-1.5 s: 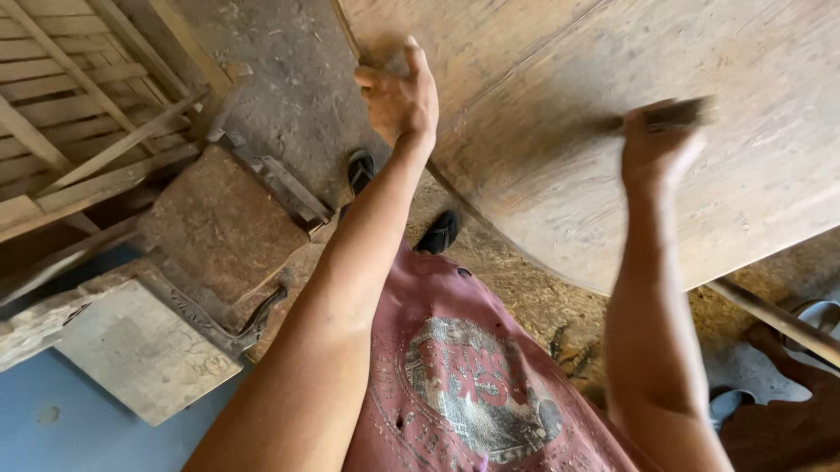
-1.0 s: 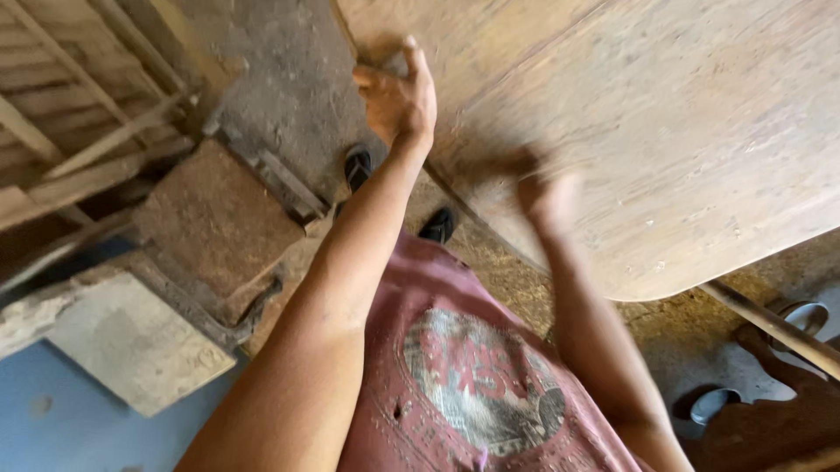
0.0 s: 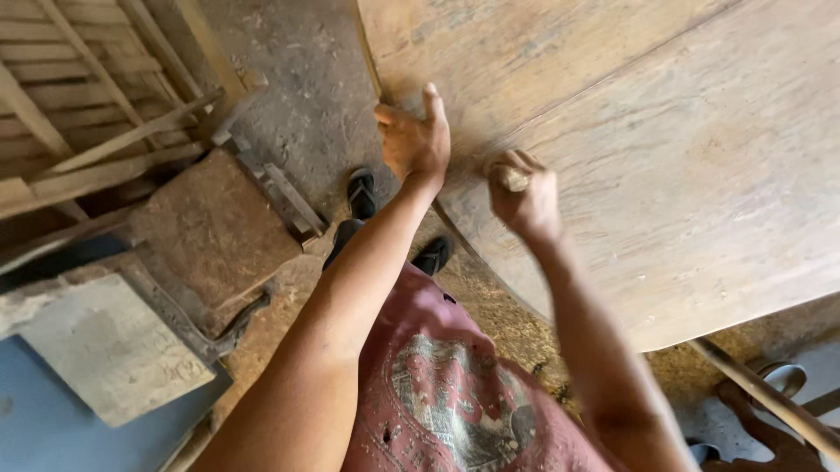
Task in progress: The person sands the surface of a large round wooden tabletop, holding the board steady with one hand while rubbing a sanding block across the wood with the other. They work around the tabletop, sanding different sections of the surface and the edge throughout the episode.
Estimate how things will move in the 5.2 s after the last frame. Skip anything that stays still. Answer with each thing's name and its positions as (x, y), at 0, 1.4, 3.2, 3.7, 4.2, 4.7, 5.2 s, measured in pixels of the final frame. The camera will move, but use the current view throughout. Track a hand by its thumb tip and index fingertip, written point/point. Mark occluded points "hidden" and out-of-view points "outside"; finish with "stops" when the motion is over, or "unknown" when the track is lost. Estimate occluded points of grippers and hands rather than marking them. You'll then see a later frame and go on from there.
dark wooden-handled sanding/scraping tool: (512, 177) (584, 137) (465, 220) (711, 458) (667, 455) (632, 301) (640, 259)
left hand: (433, 88)/(386, 111) (433, 90)/(387, 111) (429, 87)/(385, 105) (365, 213)/(364, 204) (504, 296)/(519, 275) (469, 218)/(464, 127) (453, 204)/(463, 120)
right hand: (532, 149)/(528, 164) (574, 131)/(566, 152) (470, 206)/(475, 218) (659, 417)/(656, 426) (604, 434)/(612, 438) (590, 288)/(599, 285) (601, 258)/(605, 257)

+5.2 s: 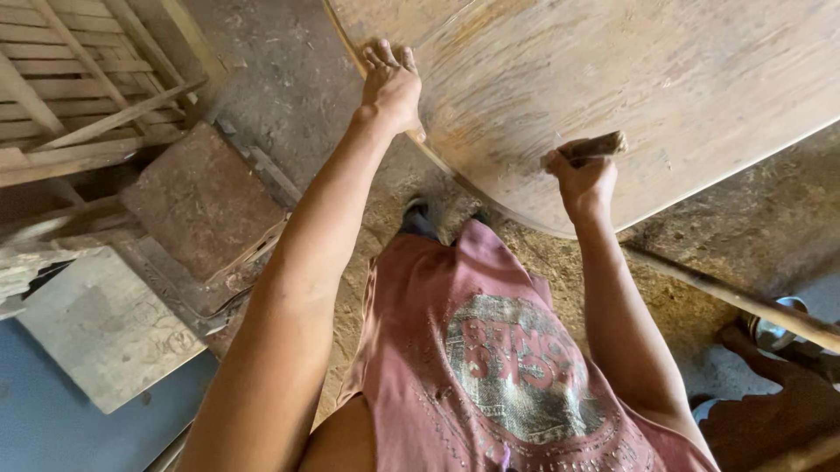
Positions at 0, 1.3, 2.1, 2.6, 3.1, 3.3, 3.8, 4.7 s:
dark wooden-handled sanding/scraping tool: (588, 148) (580, 131) (535, 165) (573, 142) (566, 172) (569, 175) (603, 154) (564, 176)
left hand: (408, 127)/(403, 36) (416, 114)/(415, 51) (411, 133)/(419, 80) (415, 124)/(424, 66) (416, 123)/(423, 72) (413, 128)/(420, 71) (409, 110)/(420, 45) (409, 112)/(414, 65)
right hand: (552, 155)/(556, 155) (524, 138)/(528, 139) (526, 147)/(529, 150) (527, 145)/(529, 149) (543, 157)/(545, 162) (552, 160)/(553, 167) (550, 152)/(552, 160) (551, 153)/(552, 163)

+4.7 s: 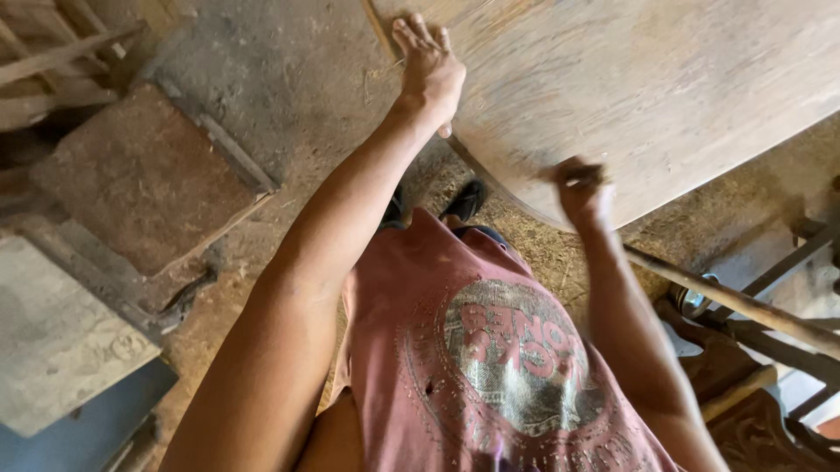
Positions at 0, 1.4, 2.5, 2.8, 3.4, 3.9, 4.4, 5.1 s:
dark wooden-handled sanding/scraping tool: (580, 174) (553, 161) (537, 111) (595, 76) (489, 116) (527, 94) (525, 78) (491, 77)
left hand: (422, 95)/(431, 43) (429, 97)/(437, 29) (424, 80)/(433, 19) (407, 131)/(400, 67) (334, 51)/(300, 36) outside outside outside
right hand: (570, 150)/(568, 160) (548, 135)/(548, 146) (527, 84)/(533, 86) (563, 73)/(569, 74) (485, 105)/(486, 111) (489, 90)/(490, 96) (471, 78)/(474, 83) (462, 65)/(464, 71)

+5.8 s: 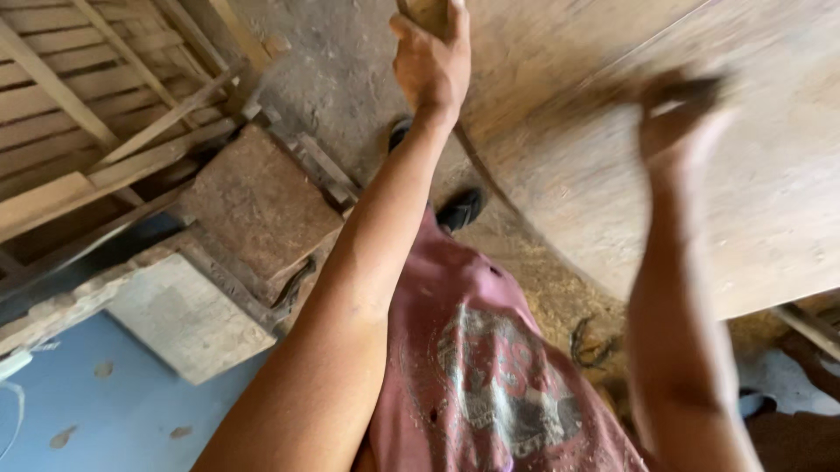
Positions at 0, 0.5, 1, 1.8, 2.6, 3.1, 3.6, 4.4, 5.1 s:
dark wooden-handled sanding/scraping tool: (688, 90) (542, 166) (562, 159) (584, 170) (651, 188) (614, 210) (614, 204) outside (573, 42)
left hand: outside/(410, 20) (458, 3)/(406, 20) (463, 3)/(414, 15) outside/(405, 16) outside/(407, 10) (444, 11)/(418, 3) (304, 145)/(297, 153) outside outside
right hand: (627, 84)/(620, 92) (550, 141)/(537, 145) (555, 146)/(554, 151) (550, 157)/(557, 160) (608, 166)/(607, 167) (576, 201)/(578, 199) (564, 187)/(567, 184) outside (580, 2)/outside

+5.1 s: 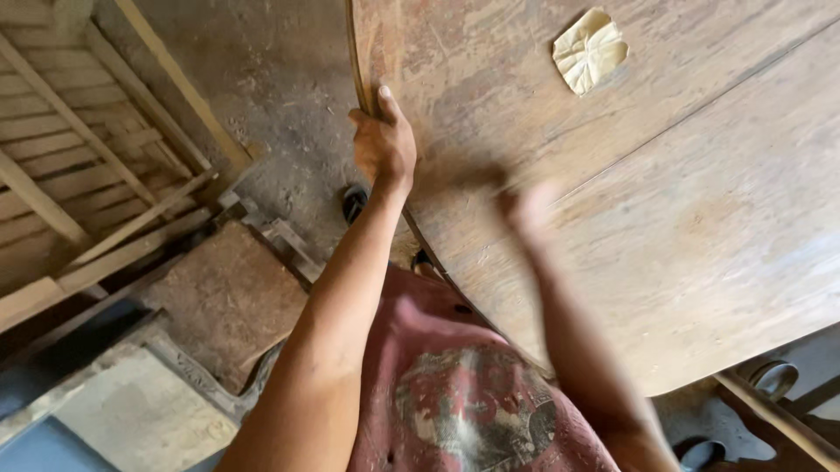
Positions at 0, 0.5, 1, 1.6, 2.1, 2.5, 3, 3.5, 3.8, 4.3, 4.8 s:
dark wooden-handled sanding/scraping tool: (514, 184) (505, 145) (717, 37) (528, 137) (625, 88) (532, 136) (577, 123) (690, 88) (485, 212) (479, 212) (556, 175)
right hand: (517, 158)/(524, 154) (492, 126)/(493, 116) (675, 32)/(687, 30) (551, 106)/(560, 95) (618, 75)/(625, 67) (552, 105)/(555, 96) (579, 98)/(581, 92) (573, 125)/(574, 116) (573, 127)/(575, 122) (517, 166)/(520, 169) (570, 155)/(572, 153)

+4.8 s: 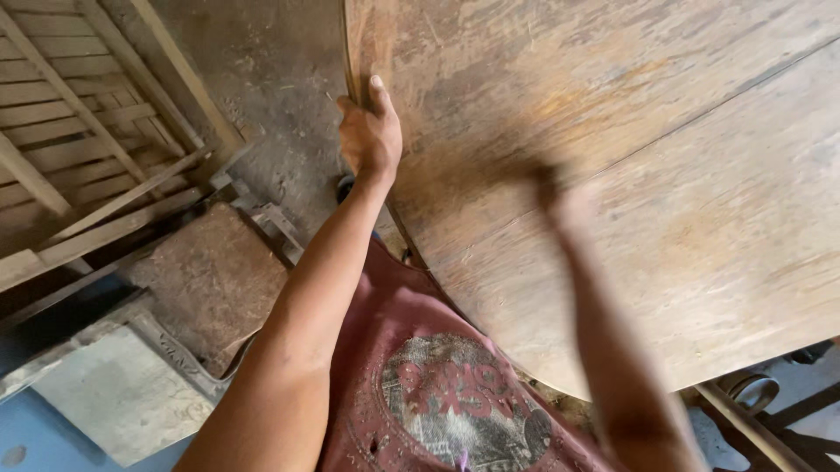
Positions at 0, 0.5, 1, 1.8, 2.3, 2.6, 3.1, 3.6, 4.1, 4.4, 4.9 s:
dark wooden-handled sanding/scraping tool: (551, 177) (655, 130) (570, 156) (608, 168) (462, 216) (529, 192) (449, 240) (476, 210) (422, 185) (409, 147) (394, 154)
left hand: (378, 76)/(354, 99) (378, 74)/(357, 98) (377, 74)/(354, 100) (378, 73)/(356, 98) (380, 72)/(359, 96) (383, 75)/(365, 100) (386, 68)/(361, 90) (456, 241)/(459, 209) (422, 192)/(418, 178) (402, 166)/(405, 158) (417, 155)/(405, 156)
right hand: (567, 158)/(569, 156) (593, 145)/(593, 143) (552, 154)/(551, 151) (496, 202)/(494, 201) (473, 197)/(473, 188) (499, 193)/(496, 189) (455, 221)/(449, 215) (469, 214)/(474, 211) (453, 209)/(477, 198) (493, 234)/(533, 240) (475, 239)/(512, 248)

